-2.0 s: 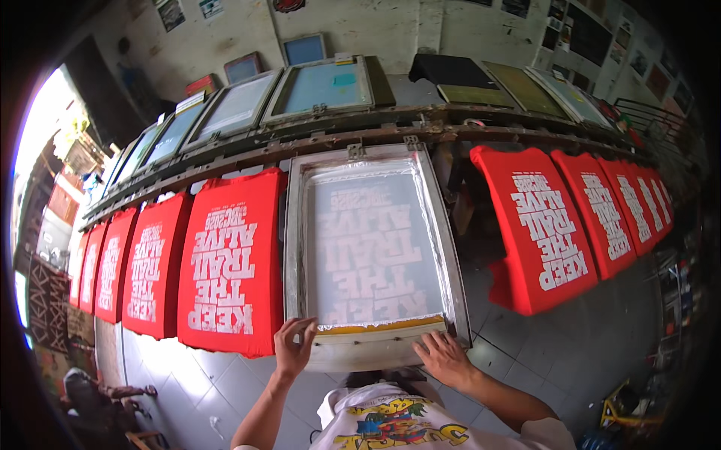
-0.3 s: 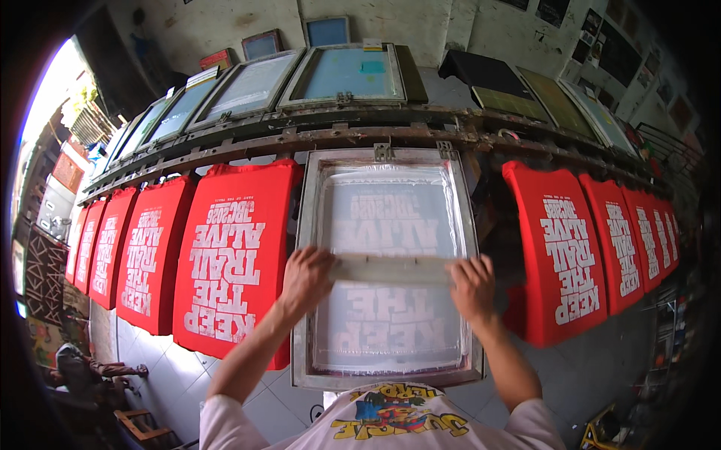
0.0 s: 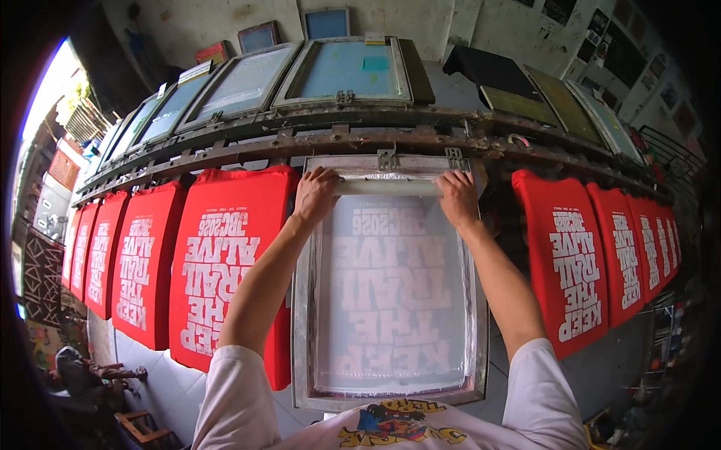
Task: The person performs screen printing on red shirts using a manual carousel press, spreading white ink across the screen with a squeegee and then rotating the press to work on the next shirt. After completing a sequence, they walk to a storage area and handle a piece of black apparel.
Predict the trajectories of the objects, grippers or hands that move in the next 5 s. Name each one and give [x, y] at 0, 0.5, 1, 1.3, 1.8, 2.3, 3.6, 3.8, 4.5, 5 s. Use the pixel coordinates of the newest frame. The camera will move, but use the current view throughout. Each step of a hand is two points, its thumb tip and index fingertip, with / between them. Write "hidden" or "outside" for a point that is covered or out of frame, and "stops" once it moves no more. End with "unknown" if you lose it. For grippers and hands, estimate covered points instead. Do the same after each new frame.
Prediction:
squeegee with yellow blade: [388, 187] [384, 179] [394, 330] [395, 396] [394, 403] [392, 281] [391, 359] [390, 399] [395, 372] [389, 405]
left hand: [336, 194]/[341, 179] [341, 182]/[337, 170] [331, 338]/[344, 324] [337, 408]/[347, 391] [340, 421]/[347, 402] [333, 292]/[345, 275] [328, 365]/[340, 353] [335, 411]/[343, 397] [332, 379]/[341, 366] [336, 416]/[342, 400]
right hand: [443, 191]/[437, 183] [433, 186]/[429, 176] [460, 330]/[452, 325] [456, 395]/[451, 387] [453, 403]/[450, 397] [451, 284]/[445, 277] [453, 358]/[448, 354] [451, 399]/[448, 392] [459, 369]/[453, 362] [449, 402]/[446, 395]

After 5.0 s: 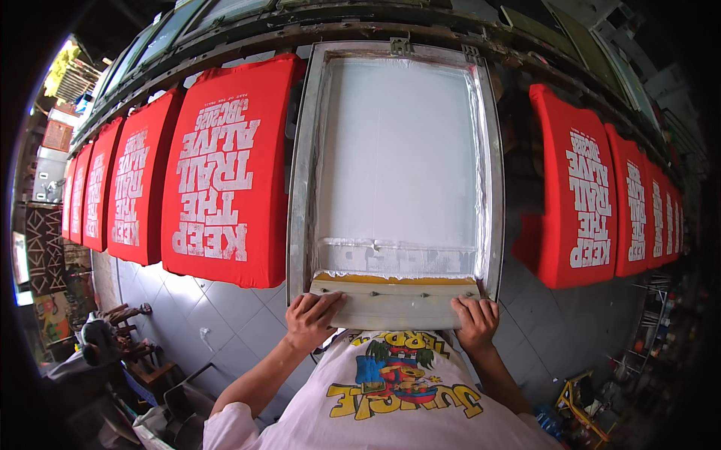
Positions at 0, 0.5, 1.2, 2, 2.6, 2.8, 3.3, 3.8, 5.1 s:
squeegee with yellow blade: [394, 304] [401, 276] [399, 277] [402, 161] [402, 87] [409, 63] [401, 302] [398, 290] [409, 60]
left hand: [334, 318]/[342, 296] [329, 279]/[339, 266] [335, 300]/[345, 273] [339, 181]/[351, 152] [344, 87]/[345, 78] [356, 65]/[348, 50] [334, 317]/[344, 295] [339, 310]/[346, 286] [349, 63]/[351, 52]
right hand: [460, 307]/[456, 298] [473, 280]/[465, 271] [464, 286]/[459, 277] [469, 172]/[462, 163] [464, 94]/[457, 84] [461, 81]/[461, 62] [471, 309]/[465, 299] [461, 299]/[458, 294] [464, 78]/[465, 62]

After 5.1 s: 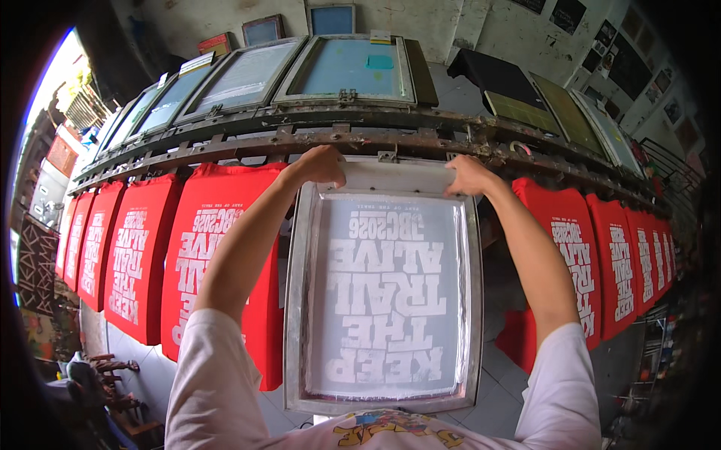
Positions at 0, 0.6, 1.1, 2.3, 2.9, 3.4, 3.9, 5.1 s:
squeegee with yellow blade: [394, 179] [381, 403] [380, 403] [381, 401] [381, 397] [384, 399] [329, 421] [218, 393]
metal-framed printing screen with white ink: [385, 287] [385, 287] [385, 287] [383, 284] [383, 282] [385, 279] [331, 296] [243, 288]
left hand: [336, 184]/[339, 170] [327, 419]/[333, 406] [307, 399]/[292, 390] [282, 388]/[279, 390] [287, 384]/[283, 389] [289, 357]/[283, 377] [229, 379]/[231, 397] [157, 343]/[158, 361]
right hand: [447, 195]/[448, 175] [437, 409]/[433, 403] [446, 420]/[453, 401] [483, 372]/[480, 373] [477, 370]/[474, 370] [490, 339]/[483, 345] [430, 374]/[430, 368] [300, 368]/[313, 372]

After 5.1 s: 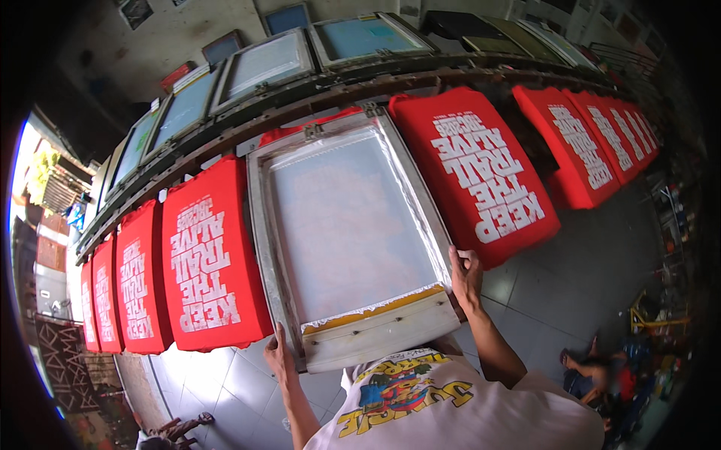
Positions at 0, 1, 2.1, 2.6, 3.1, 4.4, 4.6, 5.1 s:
squeegee with yellow blade: [381, 331] [367, 310] [365, 309] [362, 312] [363, 309] stops
metal-framed printing screen with white ink: [349, 228] [337, 211] stops
left hand: [278, 324]/[282, 349] [273, 303]/[278, 313] [253, 230]/[253, 232] [251, 230]/[251, 231] [251, 229]/[250, 229] [255, 228]/[256, 230] [248, 232]/[250, 234] [262, 273]/[264, 285]
right hand: [451, 250]/[456, 258] [434, 231]/[441, 237] [410, 167]/[411, 182] [410, 166]/[410, 184] [411, 166]/[411, 183] [417, 161]/[417, 176] [409, 155]/[412, 170] [411, 320]/[408, 297]

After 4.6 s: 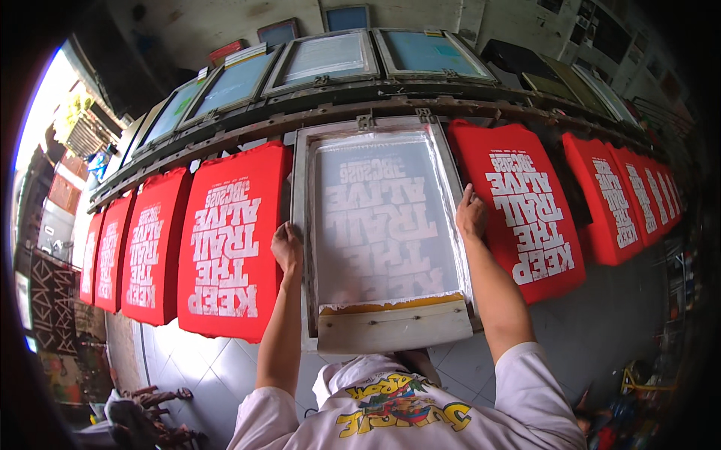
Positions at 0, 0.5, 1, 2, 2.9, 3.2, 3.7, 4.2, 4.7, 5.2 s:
squeegee with yellow blade: [394, 324] [396, 325] [399, 310] [381, 167] [391, 157] [424, 214] [403, 244] [382, 159] [368, 138] [359, 198]
left hand: [287, 222]/[288, 224] [298, 268]/[296, 281] [353, 335]/[350, 304] [330, 182]/[332, 168] [352, 150]/[351, 139] [395, 178]/[399, 177] [396, 195]/[404, 197] [336, 154]/[333, 144] [333, 146]/[324, 135] [329, 248]/[326, 232]
right hand: [469, 184]/[466, 199] [439, 347]/[442, 324] [450, 318]/[447, 302] [439, 166]/[435, 159] [430, 176]/[438, 165] [450, 263]/[463, 249] [389, 301]/[410, 303] [426, 178]/[431, 168] [411, 141]/[406, 130] [397, 154]/[388, 158]

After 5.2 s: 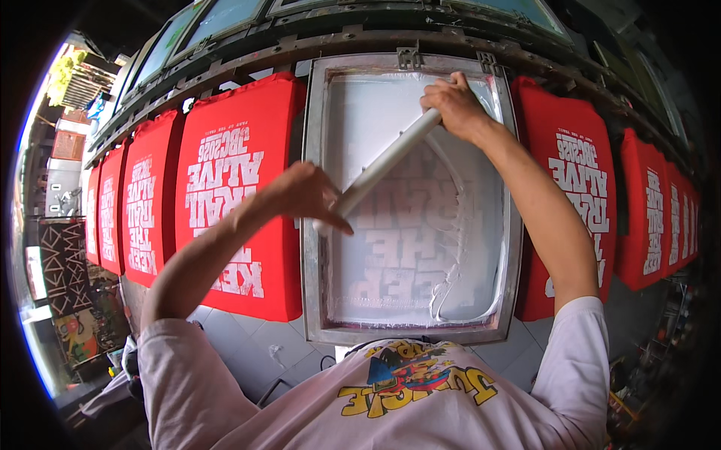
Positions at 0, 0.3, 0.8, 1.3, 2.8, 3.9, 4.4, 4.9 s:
squeegee with yellow blade: [385, 163] [364, 241] [452, 187] [416, 87] [418, 318] [416, 125] [413, 75] [414, 305]
left hand: [342, 232]/[339, 205] [365, 335]/[344, 301] [428, 283]/[413, 258] [361, 91]/[359, 79] [352, 327]/[360, 313] [353, 132]/[361, 118] [366, 85]/[353, 68] [351, 314]/[361, 298]
right hand: [441, 106]/[428, 110] [387, 165]/[386, 175] [488, 122]/[480, 130] [474, 97]/[475, 85] [489, 323]/[483, 317] [484, 135]/[477, 128] [465, 90]/[469, 75] [483, 310]/[478, 305]

